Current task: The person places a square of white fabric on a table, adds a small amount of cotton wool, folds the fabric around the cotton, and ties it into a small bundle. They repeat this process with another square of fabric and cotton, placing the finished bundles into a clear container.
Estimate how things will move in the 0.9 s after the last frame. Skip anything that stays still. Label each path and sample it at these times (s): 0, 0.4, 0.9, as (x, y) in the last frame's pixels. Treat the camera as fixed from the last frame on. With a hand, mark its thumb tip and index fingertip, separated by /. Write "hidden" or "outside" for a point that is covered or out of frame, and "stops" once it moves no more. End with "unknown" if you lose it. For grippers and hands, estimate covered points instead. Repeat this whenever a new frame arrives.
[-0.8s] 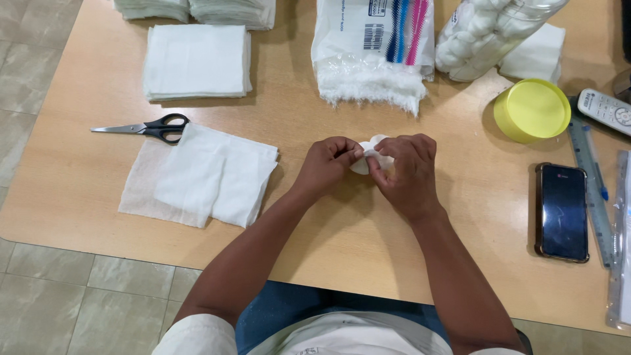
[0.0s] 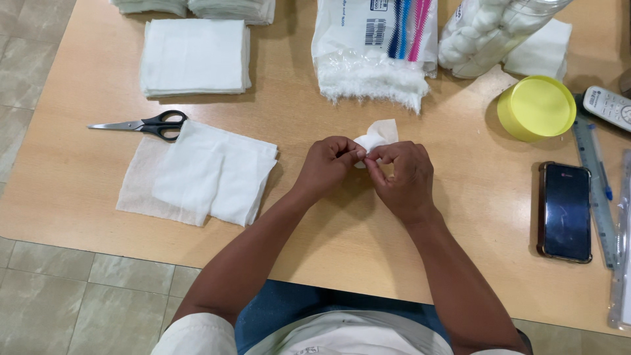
white gauze square wrapped around cotton: (371, 146) (358, 158) (358, 159)
left hand: (361, 152)/(362, 156) (350, 140)/(347, 147) (350, 141)/(342, 145)
right hand: (370, 158)/(384, 161) (367, 162)/(378, 167) (368, 166)/(377, 172)

